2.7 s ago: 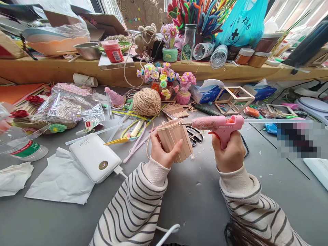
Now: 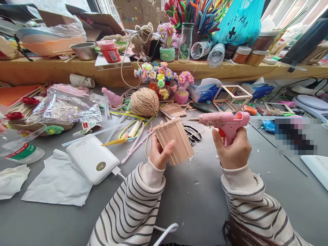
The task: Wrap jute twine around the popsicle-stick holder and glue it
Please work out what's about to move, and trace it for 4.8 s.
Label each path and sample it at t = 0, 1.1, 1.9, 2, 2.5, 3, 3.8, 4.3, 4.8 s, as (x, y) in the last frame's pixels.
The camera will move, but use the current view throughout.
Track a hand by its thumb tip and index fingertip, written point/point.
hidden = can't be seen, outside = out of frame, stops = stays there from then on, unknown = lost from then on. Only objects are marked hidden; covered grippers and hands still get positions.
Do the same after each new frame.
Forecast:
popsicle-stick holder: (175, 141) (177, 144) (177, 145) (177, 145) (177, 145) (176, 145) (175, 144) (173, 144) (140, 140)
jute twine strand: (146, 145) (147, 146) (147, 146) (146, 146) (146, 146) (146, 146) (146, 147) (147, 146) (170, 152)
left hand: (174, 141)/(166, 128) (174, 143)/(170, 126) (173, 144)/(170, 128) (173, 144)/(170, 127) (173, 144)/(169, 127) (172, 143)/(168, 127) (171, 143)/(166, 125) (164, 142)/(171, 129) (116, 140)/(143, 123)

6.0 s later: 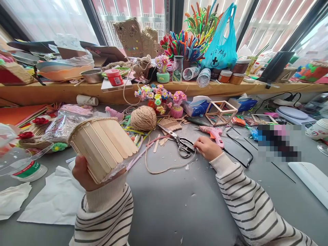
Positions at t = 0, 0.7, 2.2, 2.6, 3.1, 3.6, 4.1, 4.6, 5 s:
popsicle-stick holder: (104, 148) (121, 144) (155, 133) (174, 167) (173, 169) stops
jute twine strand: (172, 168) (185, 154) (205, 150) (192, 151) (182, 158) stops
left hand: (76, 153)/(99, 127) (103, 145)/(119, 128) (153, 130)/(153, 125) (175, 164)/(171, 150) (177, 167)/(165, 148) (177, 167)/(162, 146) (176, 162)/(164, 147) (171, 161)/(165, 148) (170, 159)/(165, 148)
right hand: (197, 145)/(193, 149) (226, 138)/(221, 133) (241, 134)/(245, 135) (200, 152)/(198, 152) (188, 159)/(182, 159) (186, 160)/(183, 159) (190, 162)/(183, 161) (187, 162)/(182, 160) (187, 162)/(181, 161)

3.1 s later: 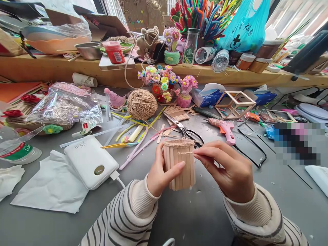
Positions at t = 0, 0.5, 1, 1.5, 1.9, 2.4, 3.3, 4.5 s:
left hand: (185, 163)/(170, 140) (185, 162)/(166, 137) (184, 158)/(170, 138) (179, 155)/(170, 139) (177, 153)/(171, 139) (179, 154)/(171, 139) (177, 152)/(170, 140) (169, 151)/(167, 140)

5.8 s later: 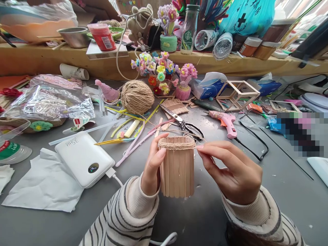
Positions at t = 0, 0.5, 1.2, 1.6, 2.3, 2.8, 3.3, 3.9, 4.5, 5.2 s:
popsicle-stick holder: (177, 167) (176, 170) (177, 175) (179, 176) (178, 176) (178, 177) (178, 174) (180, 166) (177, 162) (177, 177)
jute twine strand: (194, 146) (196, 149) (196, 152) (197, 153) (196, 154) (196, 156) (197, 155) (196, 145) (192, 138) (197, 145)
left hand: (164, 146)/(169, 135) (161, 146)/(169, 133) (160, 145)/(177, 137) (161, 144)/(183, 142) (162, 146)/(187, 143) (159, 147)/(183, 142) (156, 146)/(176, 139) (165, 147)/(168, 133) (164, 141)/(168, 132) (157, 144)/(175, 132)
right hand: (205, 153)/(199, 152) (207, 155)/(203, 152) (209, 163)/(201, 153) (211, 165)/(203, 156) (211, 164)/(201, 158) (211, 164)/(203, 156) (208, 161)/(205, 157) (203, 145)/(199, 142) (198, 141)/(196, 138) (205, 150)/(201, 147)

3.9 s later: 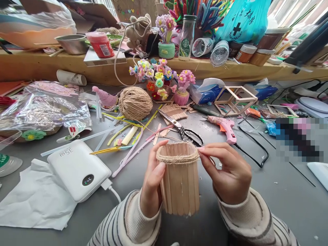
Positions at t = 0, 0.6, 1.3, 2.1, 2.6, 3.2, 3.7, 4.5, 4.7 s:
popsicle-stick holder: (179, 179) (177, 173) (177, 189) (180, 181) (178, 184) (178, 195) (179, 191) (183, 186) (182, 186)
jute twine strand: (196, 154) (192, 146) (197, 155) (196, 154) (194, 151) (198, 159) (197, 156) (197, 151) (195, 153)
left hand: (164, 159)/(167, 142) (163, 151)/(167, 141) (156, 155)/(174, 140) (161, 158)/(167, 142) (157, 153)/(173, 143) (153, 156)/(180, 147) (154, 157)/(174, 143) (163, 158)/(170, 147) (161, 155)/(170, 146)
right hand: (203, 154)/(199, 152) (198, 149)/(195, 147) (205, 160)/(201, 158) (204, 155)/(200, 154) (203, 156)/(200, 156) (207, 168)/(203, 165) (207, 161)/(202, 160) (202, 153)/(199, 153) (203, 155)/(198, 154)

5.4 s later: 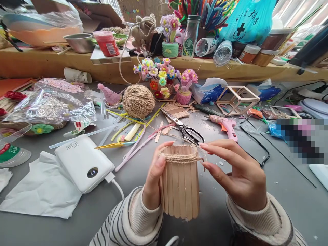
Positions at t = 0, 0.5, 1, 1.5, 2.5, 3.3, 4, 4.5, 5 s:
popsicle-stick holder: (180, 182) (181, 185) (182, 185) (177, 172) (172, 165) (173, 164) (172, 167) (171, 168) (173, 174)
jute twine strand: (199, 158) (198, 161) (199, 161) (193, 154) (184, 148) (185, 147) (184, 148) (183, 148) (180, 151)
left hand: (164, 153)/(173, 144) (165, 154)/(175, 145) (165, 155)/(175, 145) (165, 155)/(166, 141) (163, 150)/(161, 137) (159, 148)/(161, 135) (174, 153)/(162, 136) (175, 152)/(162, 136) (169, 153)/(166, 139)
right hand: (205, 162)/(201, 147) (206, 163)/(198, 154) (206, 164)/(200, 156) (201, 163)/(193, 148) (179, 183)/(186, 144) (177, 186)/(187, 142) (174, 195)/(185, 145) (175, 193)/(185, 147) (175, 217)/(183, 148)

